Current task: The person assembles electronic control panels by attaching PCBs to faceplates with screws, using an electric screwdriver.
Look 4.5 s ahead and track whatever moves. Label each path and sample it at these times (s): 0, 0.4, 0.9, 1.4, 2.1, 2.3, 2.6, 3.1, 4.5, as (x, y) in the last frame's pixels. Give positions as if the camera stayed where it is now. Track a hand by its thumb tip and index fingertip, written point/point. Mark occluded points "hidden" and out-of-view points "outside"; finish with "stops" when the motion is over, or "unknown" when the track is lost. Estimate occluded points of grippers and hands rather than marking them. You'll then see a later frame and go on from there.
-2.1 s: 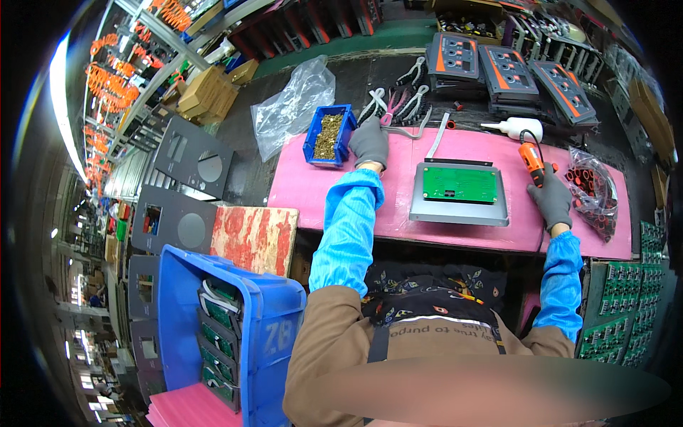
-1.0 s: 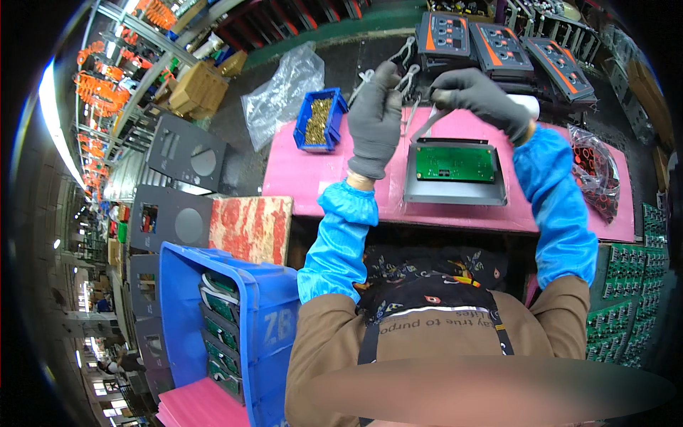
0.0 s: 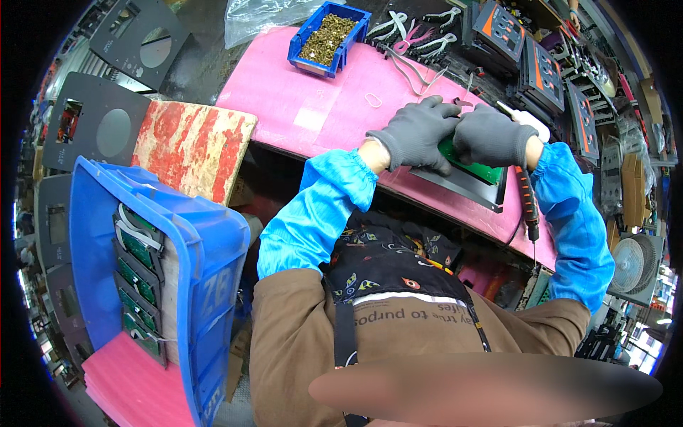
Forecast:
gray ribbon cable: (462, 104) (466, 103) (475, 130) stops
white glue bottle: (530, 125) (530, 125) (530, 125) (525, 120) (544, 148) (484, 231) (463, 234) stops
left hand: (444, 168)/(461, 124) (442, 169)/(456, 122) (435, 161)/(449, 116) (424, 167)/(447, 115) (400, 163)/(437, 130) (396, 173)/(434, 135) (401, 174)/(438, 138) stops
right hand: (468, 160)/(472, 151) (469, 163)/(464, 144) (501, 119)/(500, 106) (534, 143)/(536, 127) (535, 169)/(549, 151) (492, 251)/(480, 218) (471, 252)/(448, 233) (471, 246)/(451, 230) (474, 240)/(447, 232)

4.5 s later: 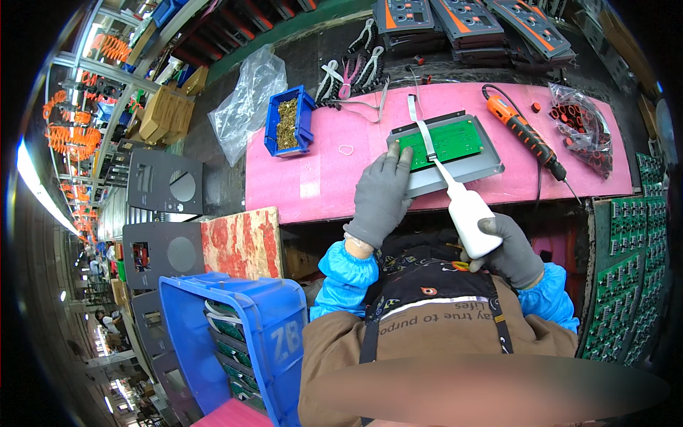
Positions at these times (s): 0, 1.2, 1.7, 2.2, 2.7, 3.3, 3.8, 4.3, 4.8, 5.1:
gray control panel with mounted circuit board: (445, 154) (440, 144) (426, 134) stops
gray ribbon cable: (423, 127) (407, 126) hidden hidden hidden (424, 94) stops
white glue bottle: (472, 219) (490, 71) stops
left hand: (406, 195)/(409, 149) (405, 181)/(392, 148) (476, 177)/(484, 167) (485, 135)/(509, 150) (491, 196)/(500, 192) (405, 145)/(404, 141) (428, 142)/(427, 134) (433, 85)/(432, 76) (418, 75)/(417, 58) (417, 66)/(416, 56)
right hand: (484, 220)/(464, 224) (492, 88)/(485, 60) (433, 89)/(417, 79) (407, 110)/(395, 110) (414, 98)/(403, 92) (451, 134)/(459, 132) (520, 94)/(522, 84) (525, 107)/(525, 104) (527, 116)/(526, 110) (531, 111)/(528, 99)

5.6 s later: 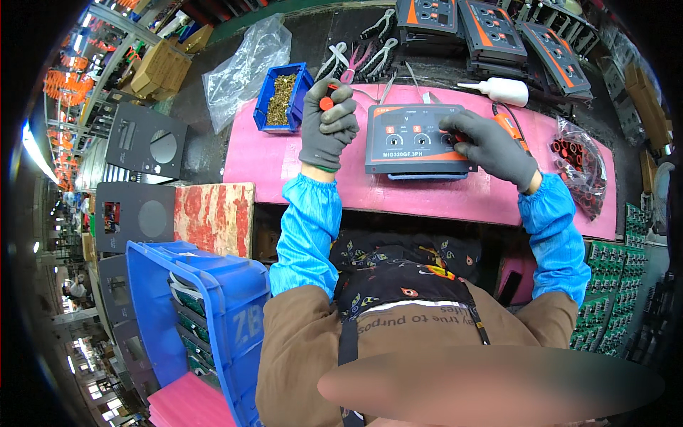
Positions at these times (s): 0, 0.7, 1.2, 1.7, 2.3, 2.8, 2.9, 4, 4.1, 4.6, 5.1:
gray control panel with mounted circuit board: (420, 139) (420, 139) (420, 139) (420, 139) (420, 139) (418, 140) (417, 140) (413, 139) (404, 143) (404, 143) (421, 140)
red and black knob: (458, 138) (446, 139) (445, 140) (433, 134) (440, 140) hidden hidden hidden hidden hidden hidden
red and black knob: (332, 89) (416, 118) (414, 125) (412, 132) hidden hidden hidden hidden (423, 139) hidden hidden
red and black knob: (327, 104) hidden hidden hidden hidden hidden hidden hidden hidden (398, 140) (400, 140)
left hand: (319, 81)/(329, 83) (430, 123)/(428, 110) (430, 140)/(428, 122) (427, 146)/(408, 101) (421, 155)/(417, 115) (418, 163)/(403, 130) (418, 163)/(403, 131) (409, 156)/(399, 122) (398, 149)/(390, 115) (396, 155)/(383, 105) (381, 132)/(382, 128)
right hand: (461, 147)/(448, 134) (460, 150)/(449, 140) (458, 153)/(449, 142) (439, 136)/(431, 117) (442, 130)/(431, 111) (440, 145)/(426, 134) (439, 145)/(426, 134) (431, 147)/(420, 135) (425, 141)/(412, 125) (395, 143)/(397, 125) (417, 147)/(405, 133)

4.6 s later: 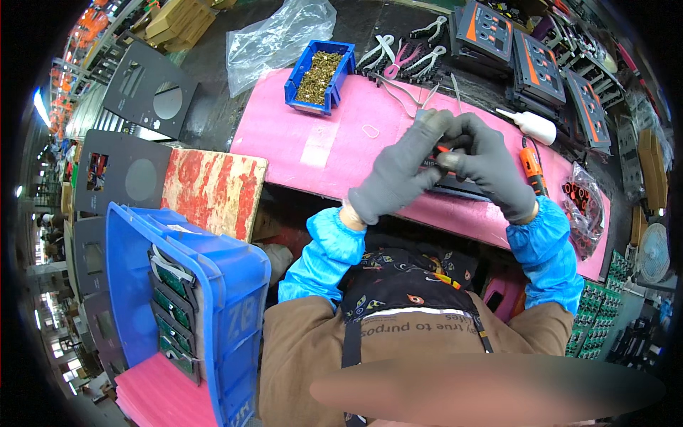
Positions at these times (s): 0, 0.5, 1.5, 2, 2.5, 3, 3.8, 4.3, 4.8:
gray control panel with mounted circuit board: (450, 174) (451, 153) (451, 153) (449, 153) (449, 152) (456, 154) (470, 140) (490, 198) (484, 220)
gray ribbon cable: (471, 117) (471, 117) (471, 117) (471, 117) (471, 117) (471, 117) (504, 192) (522, 257) (520, 273)
red and black knob: hidden hidden hidden hidden hidden (487, 164) (503, 164) hidden hidden
left hand: (437, 166)/(441, 114) (420, 137)/(416, 132) (422, 139)/(422, 138) (422, 139)/(422, 138) (421, 139)/(423, 138) (418, 140)/(418, 135) (433, 134)/(422, 109) (438, 202)/(442, 209) (438, 255)/(437, 261)
right hand: (442, 154)/(443, 135) (457, 162)/(449, 145) (446, 160)/(437, 145) (445, 158)/(436, 148) (444, 153)/(435, 146) (504, 143)/(502, 127) (514, 171)/(509, 158) (533, 182)/(545, 161) (523, 219)/(542, 194)

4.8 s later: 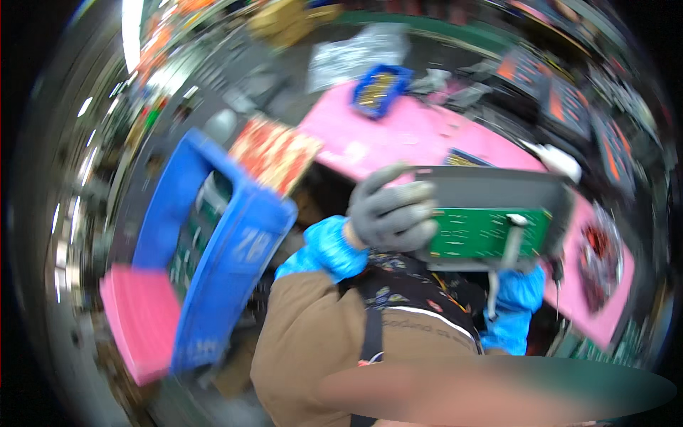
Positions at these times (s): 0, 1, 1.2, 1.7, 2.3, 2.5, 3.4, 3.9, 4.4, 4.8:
gray control panel with mounted circuit board: (486, 219) (203, 212) (225, 201) (250, 212) (248, 216) (249, 215) hidden hidden hidden hidden
gray ribbon cable: (506, 262) (186, 185) (216, 169) (243, 193) (246, 195) (249, 197) hidden hidden hidden hidden
gray and orange faceplate: (523, 73) (523, 73) (523, 73) (523, 73) (523, 73) (523, 73) (523, 73) (523, 73) (523, 73) (536, 66)
green circuit board sheet: hidden hidden hidden hidden hidden hidden hidden hidden (600, 360) (585, 380)
left hand: (432, 225)/(428, 224) (209, 226)/(201, 226) (234, 228)/(230, 229) (273, 241)/(273, 238) (240, 221)/(248, 225) (247, 225)/(254, 228) (405, 143)/(425, 139) (498, 93)/(493, 81) (493, 68)/(497, 62) (507, 69)/(509, 59)
right hand: (531, 240)/(552, 218) (533, 189)/(539, 178) (534, 191)/(543, 182) (535, 197)/(543, 187) (535, 192)/(538, 184) (535, 196)/(543, 187) (533, 233)/(543, 221) (583, 282)/(595, 269) (549, 365)/(557, 361) (570, 382)/(577, 381)

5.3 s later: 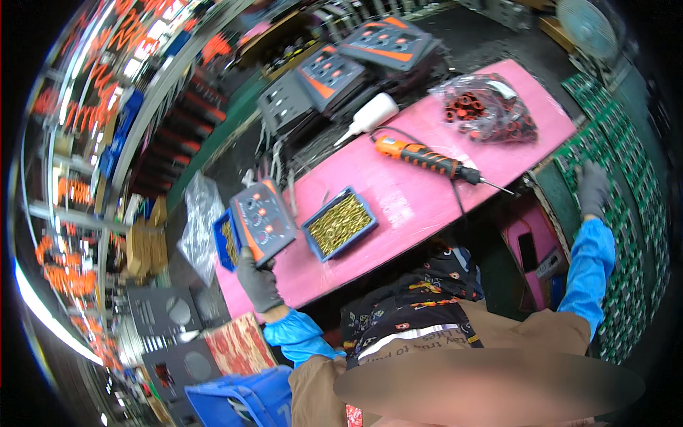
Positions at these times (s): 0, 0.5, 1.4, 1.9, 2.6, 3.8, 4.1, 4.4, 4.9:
gray and orange faceplate: (264, 221) (285, 253) stops
green circuit board sheet: (585, 165) (535, 172) (431, 288) (435, 290) (429, 283) (411, 291) (406, 292) (413, 292) (400, 304)
small green circuit board: hidden hidden hidden (488, 280) (576, 189) (557, 197) stops
small green circuit board: hidden hidden hidden hidden hidden (558, 150) (556, 143) (525, 167) (525, 167)
left hand: (241, 248)/(252, 242) (275, 268)/(257, 258) (449, 261)/(454, 233) (455, 268)/(461, 249) (437, 269)/(434, 241) (418, 292)/(426, 236) (401, 289)/(409, 254) (415, 282)/(414, 259) (410, 291)/(409, 268)
right hand: (579, 167)/(586, 167) (534, 179)/(546, 184) (457, 232)/(472, 229) (467, 228)/(471, 238) (574, 144)/(579, 144) (551, 103)/(555, 106) (552, 103)/(556, 99) (437, 242)/(435, 214) (396, 265)/(406, 262)

